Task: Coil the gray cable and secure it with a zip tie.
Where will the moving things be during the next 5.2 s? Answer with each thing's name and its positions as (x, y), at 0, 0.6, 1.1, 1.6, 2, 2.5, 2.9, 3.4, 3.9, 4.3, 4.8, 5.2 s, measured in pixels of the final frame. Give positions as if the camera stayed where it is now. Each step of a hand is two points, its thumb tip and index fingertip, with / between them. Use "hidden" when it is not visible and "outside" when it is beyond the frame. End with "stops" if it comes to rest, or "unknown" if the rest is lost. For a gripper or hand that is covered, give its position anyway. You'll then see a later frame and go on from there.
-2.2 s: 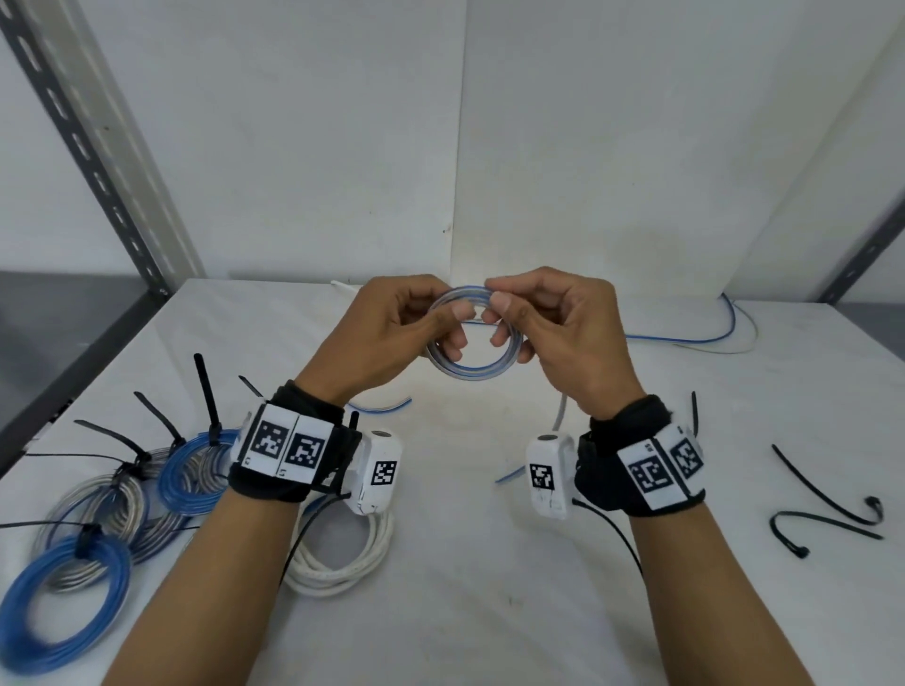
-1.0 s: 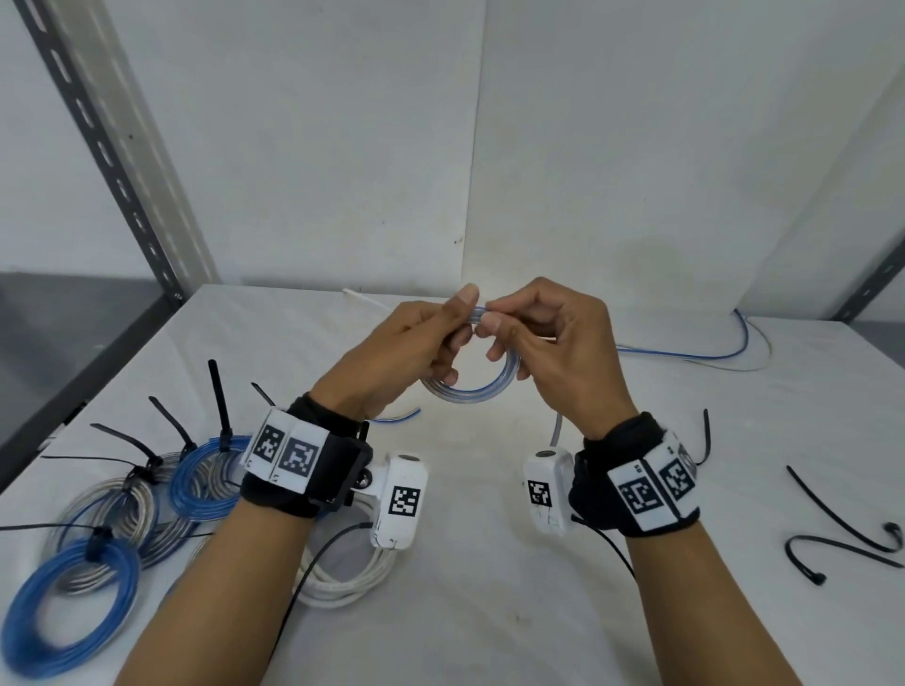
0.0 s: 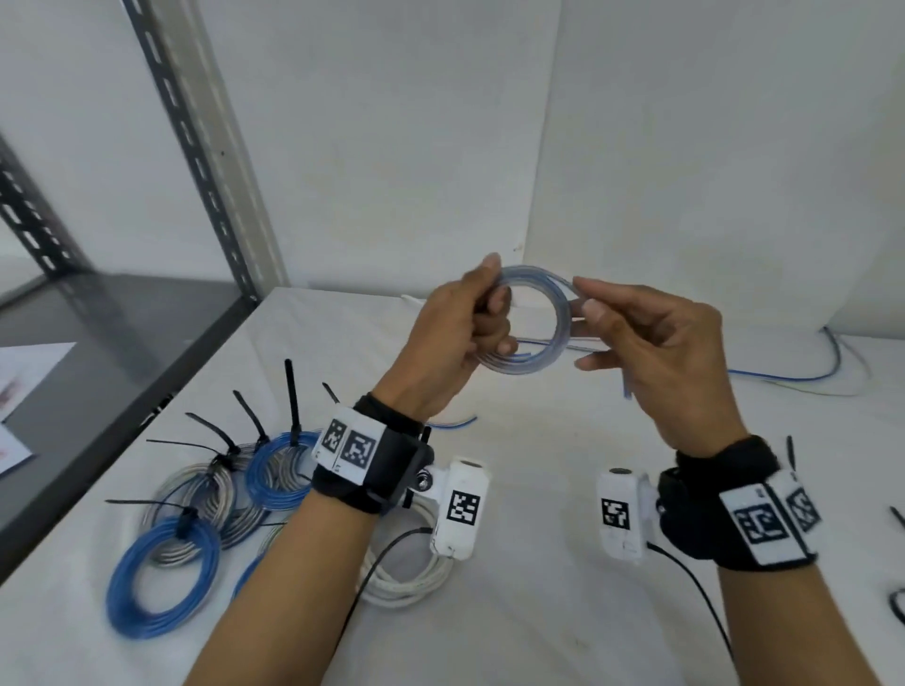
gray-blue cable: (526, 320) (538, 362) (522, 306) (540, 350) (551, 342) (575, 407) (606, 423) (615, 445) (626, 456) (597, 423) (576, 406) (575, 401)
black zip tie: (790, 453) (790, 453) (790, 453) (790, 453) (790, 453) hidden hidden hidden (802, 500) (735, 356) (613, 344) (609, 356)
left hand: (494, 257)/(493, 308) (525, 290)/(518, 336) (484, 262)/(491, 299) (524, 278)/(523, 332) (533, 284)/(541, 331) (579, 378)/(580, 362) (609, 385)/(610, 377) (612, 380)/(609, 423) (628, 399)/(618, 437) (590, 368)/(586, 403) (568, 349)/(567, 376) (568, 336)/(574, 356)
right hand: (589, 309)/(579, 284) (581, 324)/(568, 304) (576, 308)/(579, 279) (576, 313)/(574, 299) (573, 336)/(585, 304) (595, 388)/(593, 359) (631, 406)/(634, 388) (636, 422)/(635, 411) (771, 471)/(826, 487) (701, 373)/(708, 362) (596, 385)/(607, 383) (602, 366)/(605, 372)

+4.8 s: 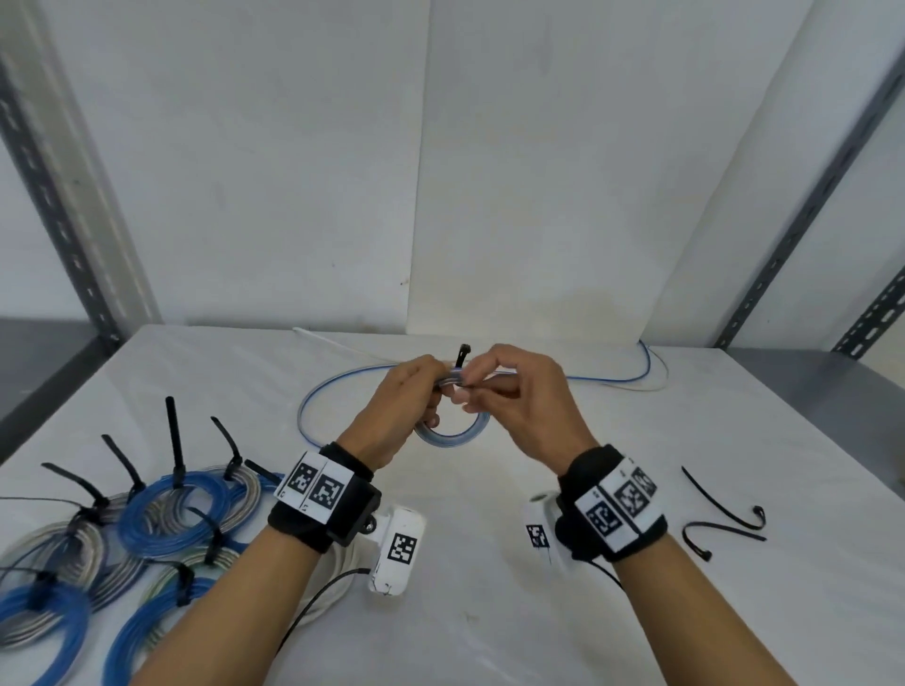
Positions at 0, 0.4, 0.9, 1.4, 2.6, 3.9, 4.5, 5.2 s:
gray-blue cable: (452, 413) (451, 409) (447, 409) (448, 404) (451, 393) (472, 431) (466, 437) (368, 418)
black zip tie: (462, 356) (454, 363) (456, 372) (465, 374) (474, 367) (484, 358) (472, 358) (372, 359)
left hand: (444, 367)/(444, 389) (443, 356)/(449, 373) (445, 351)/(452, 366) (451, 349)/(459, 362) (458, 357)/(463, 368) (480, 370)/(469, 398) (474, 375)/(472, 403) (350, 379)/(350, 386)
right hand: (467, 395)/(474, 391) (468, 378)/(470, 382) (463, 370)/(462, 391) (469, 372)/(468, 389) (476, 351)/(471, 362) (491, 310)/(489, 312) (485, 312)/(480, 317) (393, 363)/(408, 358)

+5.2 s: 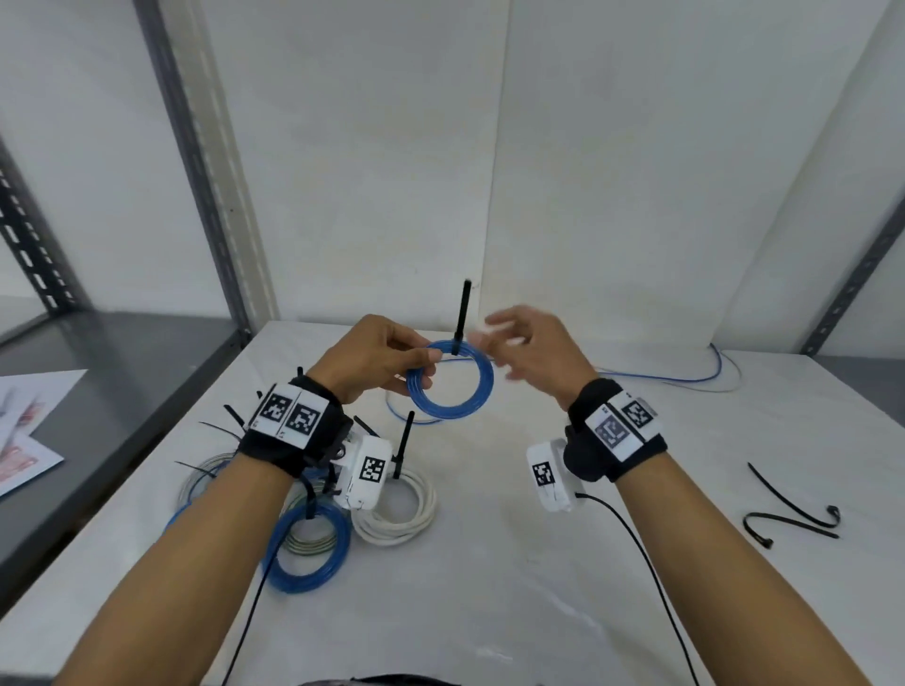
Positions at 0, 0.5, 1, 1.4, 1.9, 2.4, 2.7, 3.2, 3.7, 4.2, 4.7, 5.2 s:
gray-blue cable: (451, 379) (447, 415) (466, 443) stops
gray-blue cable: (622, 375) (622, 375) (545, 360) (500, 314) (529, 261) (487, 299) (478, 366) (478, 356) (489, 381) (488, 346) (477, 335) (483, 363)
black zip tie: (462, 317) (453, 368) (499, 398) stops
left hand: (437, 352)/(436, 359) (414, 383)/(412, 388) (420, 361)/(423, 364) (462, 253)/(476, 241) (478, 292)/(473, 306) (490, 326)/(487, 329) (485, 353)/(481, 334) (469, 338)/(469, 336) (487, 372)/(484, 369) (476, 336)/(476, 337) (457, 300)/(451, 332) (476, 325)/(467, 352)
right hand: (470, 340)/(482, 339) (461, 412)/(471, 412) (480, 403)/(500, 418) (481, 342)/(479, 345) (563, 281)/(559, 278) (513, 306)/(516, 295) (494, 347)/(498, 340) (496, 347)/(501, 339) (497, 366)/(499, 363) (507, 342)/(507, 333) (505, 330)/(505, 332) (497, 344)/(496, 342)

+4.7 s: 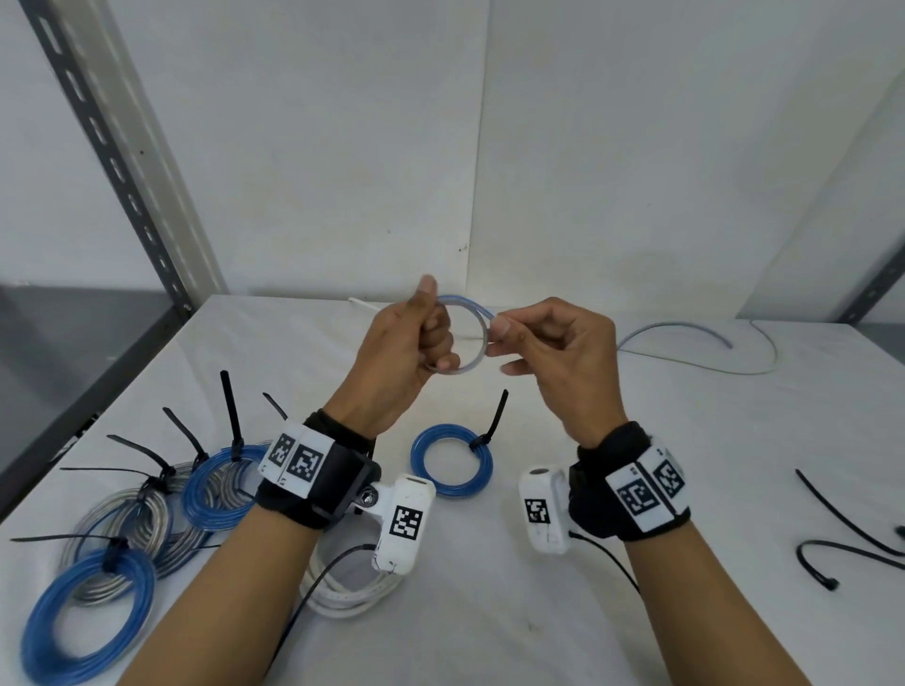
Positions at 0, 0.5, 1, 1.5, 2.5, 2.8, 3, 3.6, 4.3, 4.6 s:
gray-blue cable: (460, 334) (469, 374) (462, 344) (463, 328) (462, 346) (455, 346) (451, 326) (458, 331) (462, 322) (474, 353)
left hand: (431, 277)/(422, 326) (459, 312)/(447, 354) (430, 295)/(437, 336) (431, 280)/(442, 327) (458, 310)/(456, 336) (450, 295)/(442, 322) (427, 273)/(432, 300) (449, 287)/(452, 328) (436, 275)/(450, 321) (461, 295)/(461, 339)
right hand: (500, 321)/(499, 323) (488, 342)/(486, 338) (488, 328)/(488, 317) (488, 325)/(492, 309) (496, 339)/(494, 328) (495, 332)/(490, 320) (488, 328)/(485, 304) (493, 321)/(487, 297) (509, 313)/(497, 294) (511, 323)/(496, 306)

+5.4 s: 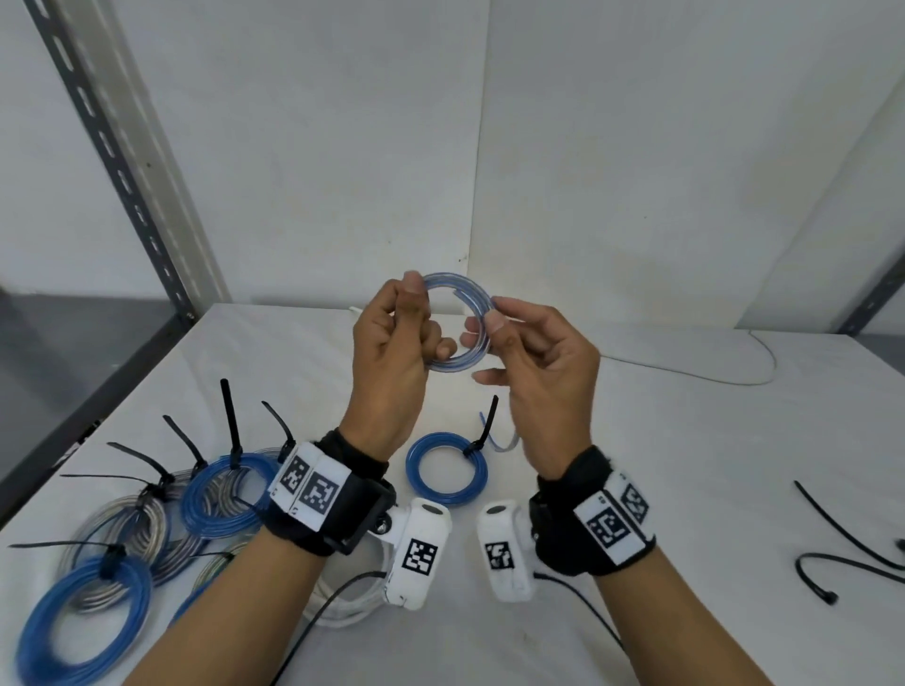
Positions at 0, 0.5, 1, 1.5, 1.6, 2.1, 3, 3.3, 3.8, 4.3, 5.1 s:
gray-blue cable: (452, 322) (477, 391) (461, 326) (454, 342) (437, 320) (460, 328) (464, 383) (453, 329) (468, 364) (463, 363) (530, 409)
left hand: (413, 277)/(423, 320) (480, 356)/(474, 374) (437, 294)/(453, 315) (426, 283)/(433, 330) (399, 266)/(415, 310) (436, 291)/(456, 326) (456, 321)/(455, 369) (410, 271)/(430, 320) (433, 277)/(455, 349) (446, 299)/(448, 350) (525, 354)/(522, 394)
right hand: (500, 319)/(496, 303) (499, 348)/(489, 347) (497, 317)/(501, 285) (500, 326)/(491, 302) (493, 322)/(488, 296) (506, 327)/(499, 303) (495, 358)/(483, 338) (503, 321)/(506, 313) (495, 337)/(496, 317) (499, 327)/(494, 317) (549, 394)/(555, 372)

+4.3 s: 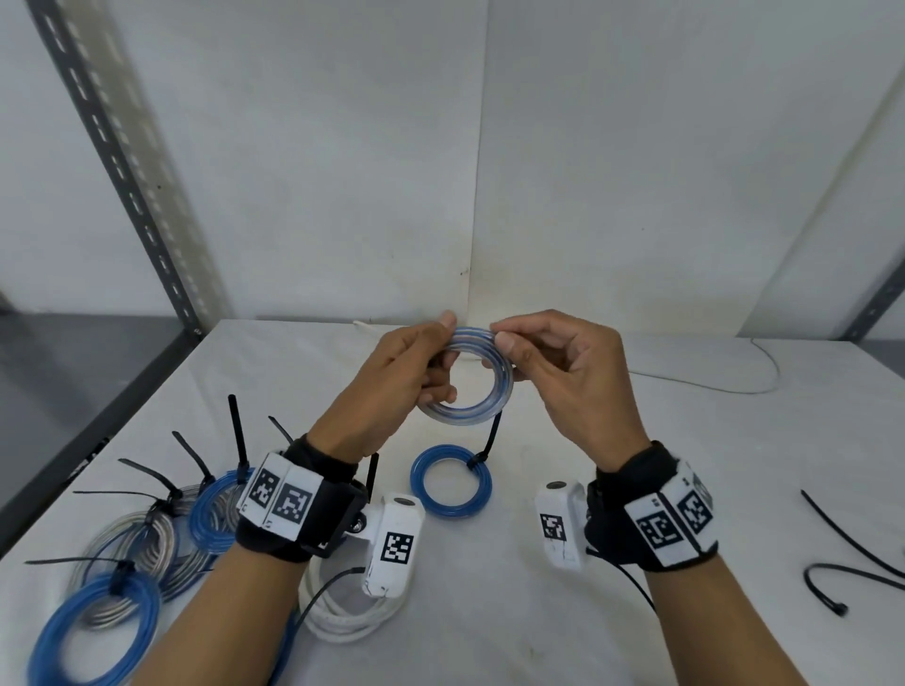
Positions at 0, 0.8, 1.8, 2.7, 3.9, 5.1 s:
gray-blue cable: (465, 376) (532, 421) (603, 452) (485, 391) (464, 385) (502, 443)
black zip tie: (836, 567) (836, 567) (748, 489) (498, 372) (492, 370) (519, 370)
left hand: (448, 314)/(451, 364) (527, 367)/(525, 407) (593, 397)/(583, 441) (481, 350)/(492, 365) (475, 351)/(477, 372) (509, 387)/(501, 421)
right hand: (500, 341)/(495, 331) (550, 406)/(557, 384) (727, 473)/(726, 463) (511, 390)/(503, 382) (496, 358)/(491, 396) (536, 318)/(530, 328)

